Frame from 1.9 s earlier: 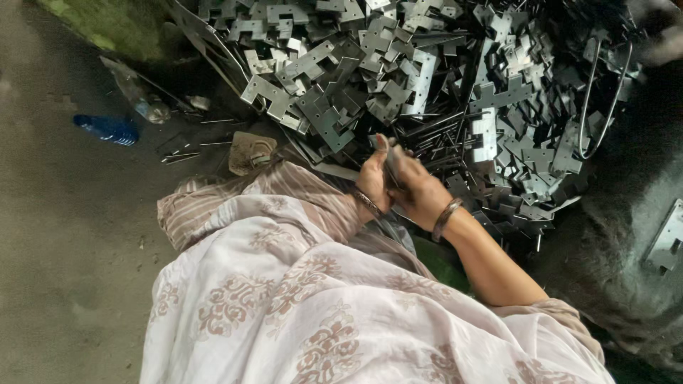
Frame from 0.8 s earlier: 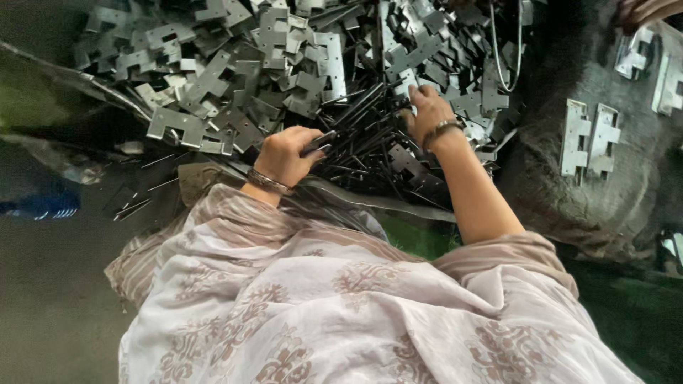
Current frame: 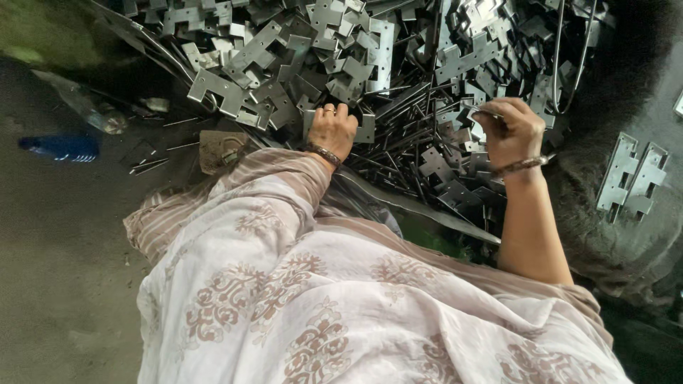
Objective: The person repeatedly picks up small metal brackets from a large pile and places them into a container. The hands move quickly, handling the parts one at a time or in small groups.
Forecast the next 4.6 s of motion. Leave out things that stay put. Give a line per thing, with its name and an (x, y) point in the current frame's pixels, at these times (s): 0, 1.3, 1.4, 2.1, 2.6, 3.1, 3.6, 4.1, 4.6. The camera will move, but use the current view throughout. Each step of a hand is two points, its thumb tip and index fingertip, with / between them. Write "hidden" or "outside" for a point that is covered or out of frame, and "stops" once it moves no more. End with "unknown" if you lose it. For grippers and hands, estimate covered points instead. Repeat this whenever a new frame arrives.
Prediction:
notched steel hinge leaf: (347, 126) (336, 142) (346, 136) (470, 139) (641, 176) (638, 167) (638, 167) hidden hidden
notched steel hinge leaf: (487, 115) (388, 117) (361, 139) (476, 145) (642, 181) (642, 171) (642, 171) hidden hidden
notched steel hinge leaf: hidden hidden hidden hidden (309, 103) (290, 80) (357, 129) (363, 136) (344, 112)
notched steel hinge leaf: hidden hidden hidden hidden hidden hidden (492, 156) (482, 130) (457, 125)
left hand: (348, 124)/(346, 126) (331, 119)/(348, 109) (336, 115)/(359, 112) (303, 133)/(270, 82) (330, 131)/(329, 121) (291, 100)/(286, 69) (359, 129)/(360, 119) (357, 132)/(372, 117) (355, 93)/(361, 87)
right hand: (479, 110)/(482, 105) (396, 146)/(395, 107) (371, 169)/(367, 130) (463, 169)/(476, 139) (597, 194)/(623, 161) (579, 168)/(594, 151) (497, 160)/(490, 149) (489, 157)/(494, 137) (454, 150)/(462, 124)

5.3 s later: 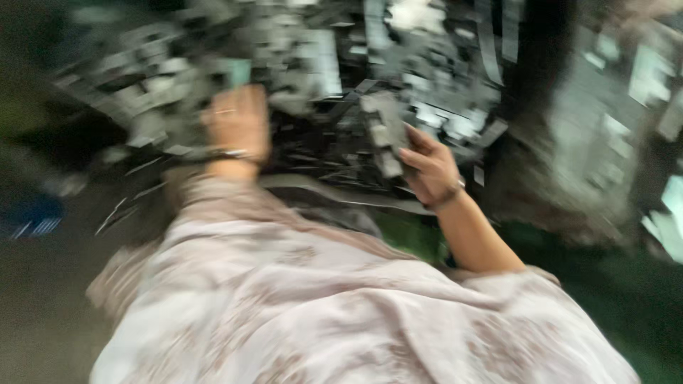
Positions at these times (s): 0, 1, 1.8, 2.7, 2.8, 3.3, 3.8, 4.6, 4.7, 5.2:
notched steel hinge leaf: (382, 133) (577, 128) (577, 128) hidden hidden hidden hidden hidden hidden hidden
notched steel hinge leaf: (388, 133) (582, 130) (582, 130) hidden hidden hidden hidden hidden hidden hidden
notched steel hinge leaf: hidden (245, 86) (317, 151) (329, 140) (382, 132) (619, 115) (581, 124) stops
notched steel hinge leaf: hidden (392, 149) (448, 131) (334, 139) (387, 131) (624, 118) (587, 126) stops
notched steel hinge leaf: hidden hidden hidden hidden hidden (171, 110) (230, 76) (331, 153) (332, 157) (327, 151)
notched steel hinge leaf: hidden hidden hidden hidden hidden hidden (447, 133) (434, 143) (426, 147) (418, 143)
left hand: (258, 111)/(255, 98) (248, 128)/(215, 91) (312, 147)/(316, 143) (346, 160)/(305, 112) (275, 138)/(235, 96) (182, 125)/(160, 111) (205, 75)/(183, 70) (320, 166)/(327, 154) (327, 171)/(333, 155) (298, 167)/(315, 160)
right hand: (405, 152)/(397, 123) (412, 168)/(405, 150) (469, 114)/(461, 115) (364, 153)/(355, 112) (405, 142)/(399, 108) (590, 145)/(629, 107) (450, 143)/(445, 135) (441, 116)/(431, 102) (436, 113)/(426, 102) (424, 128)/(419, 106)

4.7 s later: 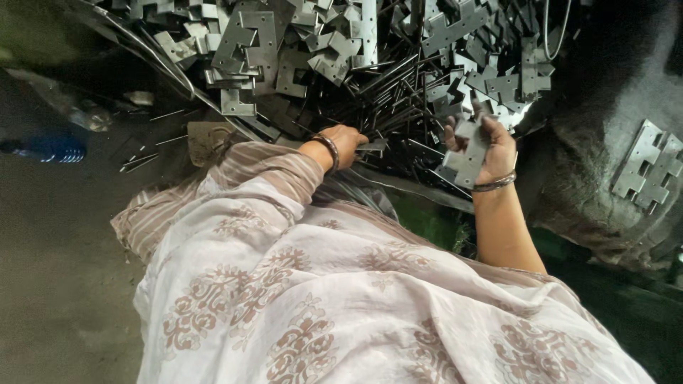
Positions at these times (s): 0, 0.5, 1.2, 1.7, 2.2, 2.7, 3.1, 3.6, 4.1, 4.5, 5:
notched steel hinge leaf: (366, 146) (362, 140) (349, 110) outside (620, 158) stops
notched steel hinge leaf: (467, 153) (457, 148) (356, 118) outside (627, 162) stops
notched steel hinge leaf: hidden hidden hidden (206, 32) (226, 38) (291, 78) (316, 97) (340, 116) (359, 131) (394, 112) (589, 122)
notched steel hinge leaf: hidden hidden hidden hidden hidden (463, 117) (451, 115) (432, 112) (409, 108) (404, 111) (593, 127)
left hand: (357, 159)/(366, 145) (329, 151)/(347, 146) (372, 119)/(376, 104) (242, 61)/(207, 35) (245, 65)/(232, 54) (308, 104)/(304, 77) (314, 130)/(317, 119) (327, 114)/(326, 106) (359, 105)/(377, 101) (342, 108)/(335, 75) (245, 76)/(223, 65)
right hand: (482, 121)/(474, 107) (465, 133)/(464, 111) (381, 148)/(381, 96) (655, 160)/outside (446, 126)/(455, 96) (461, 128)/(463, 112) (433, 102)/(446, 95) (455, 101)/(460, 85) (409, 125)/(407, 89) (417, 129)/(413, 98) (589, 148)/(633, 122)

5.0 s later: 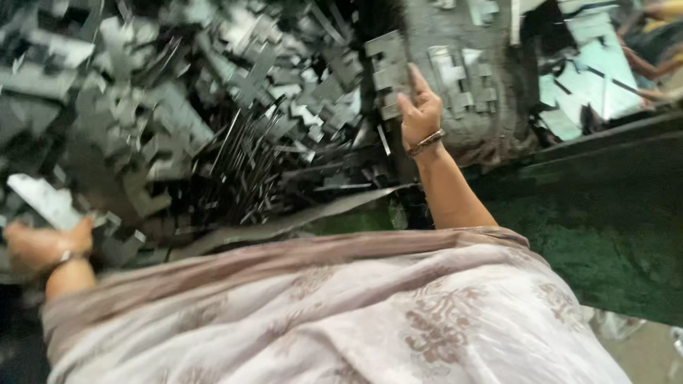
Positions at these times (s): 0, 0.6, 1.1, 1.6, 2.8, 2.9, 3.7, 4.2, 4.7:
notched steel hinge leaf: (385, 75) (487, 84) hidden hidden hidden hidden hidden hidden hidden
notched steel hinge leaf: (393, 75) (490, 86) hidden hidden hidden hidden hidden hidden hidden
notched steel hinge leaf: (45, 201) (39, 208) outside (232, 205) (189, 183) (240, 166) (440, 79) stops
notched steel hinge leaf: hidden hidden (297, 178) (304, 147) (194, 182) (245, 164) (444, 79) stops
notched steel hinge leaf: hidden hidden hidden hidden hidden hidden (69, 216) (207, 208) (126, 220)
notched steel hinge leaf: hidden hidden hidden hidden hidden hidden hidden (315, 162) (316, 147)
left hand: (95, 217)/(66, 222) (18, 236)/outside (8, 265)/outside (224, 205)/(227, 205) (218, 184)/(219, 174) (227, 197)/(203, 172) (61, 229)/(51, 232) (198, 206)/(179, 192) (160, 226)/(123, 182)
right hand: (403, 90)/(413, 56) (485, 73)/(491, 70) (318, 181)/(309, 161) (329, 150)/(325, 141) (242, 195)/(208, 164) (274, 168)/(248, 146) (362, 121)/(358, 101) (326, 170)/(316, 162) (331, 128)/(331, 123)

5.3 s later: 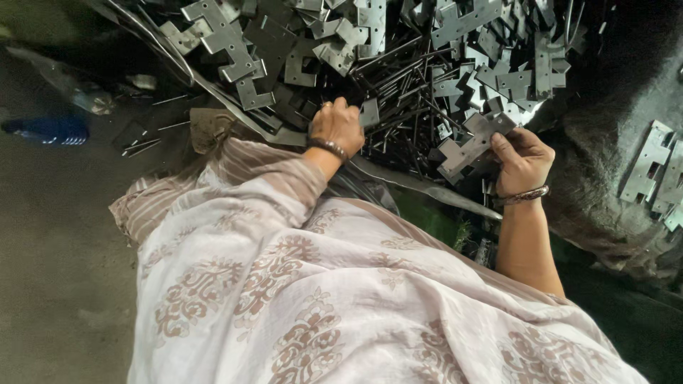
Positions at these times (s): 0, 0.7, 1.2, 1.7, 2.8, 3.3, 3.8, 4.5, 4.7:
notched steel hinge leaf: (357, 113) (304, 106) (348, 107) (624, 99) (645, 148) stops
notched steel hinge leaf: (475, 142) (440, 130) (355, 110) (630, 104) (651, 150) stops
notched steel hinge leaf: hidden hidden hidden (230, 44) (341, 90) (338, 72) (370, 114) (348, 127) (362, 128)
notched steel hinge leaf: hidden hidden hidden hidden (470, 155) (471, 149) (485, 134) (436, 99) (369, 128)
left hand: (354, 126)/(351, 121) (300, 75)/(316, 83) (371, 119)/(371, 106) (271, 124)/(260, 103) (322, 91)/(321, 63) (343, 92)/(345, 78) (360, 114)/(374, 102) (358, 100)/(380, 100) (336, 96)/(378, 102)
right hand: (496, 134)/(499, 128) (452, 131)/(449, 108) (389, 152)/(375, 109) (581, 145)/(629, 115) (477, 177)/(478, 167) (489, 143)/(496, 137) (516, 121)/(510, 123) (437, 145)/(441, 147) (396, 174)/(383, 156)

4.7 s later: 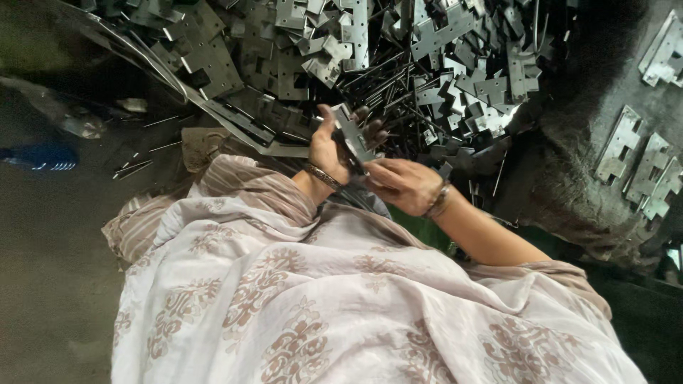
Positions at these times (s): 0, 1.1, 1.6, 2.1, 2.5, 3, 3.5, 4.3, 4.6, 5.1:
notched steel hinge leaf: (348, 139) (644, 153) (616, 145) stops
notched steel hinge leaf: (354, 139) (649, 157) (624, 148) stops
notched steel hinge leaf: hidden hidden hidden (310, 103) (310, 115) (348, 77) (318, 134) (490, 121) outside (657, 138)
notched steel hinge leaf: hidden hidden hidden (472, 147) (488, 120) (433, 90) (445, 136) (495, 126) outside (661, 141)
notched steel hinge leaf: hidden hidden hidden hidden hidden hidden hidden hidden (311, 124) (338, 106)
left hand: (323, 108)/(364, 112) (309, 130)/(319, 130) (350, 116)/(354, 94) (295, 95)/(293, 90) (347, 127)/(343, 124) (307, 80)/(294, 67) (306, 113)/(325, 109) (332, 125)/(317, 74) (315, 127)/(317, 99) (357, 106)/(355, 104)
right hand: (385, 182)/(370, 165) (623, 165)/(665, 141) (489, 148)/(496, 132) (471, 165)/(468, 156) (518, 117)/(532, 101) (444, 121)/(424, 72) (444, 157)/(442, 137) (477, 152)/(496, 114) (630, 166)/outside (479, 162)/(485, 139)

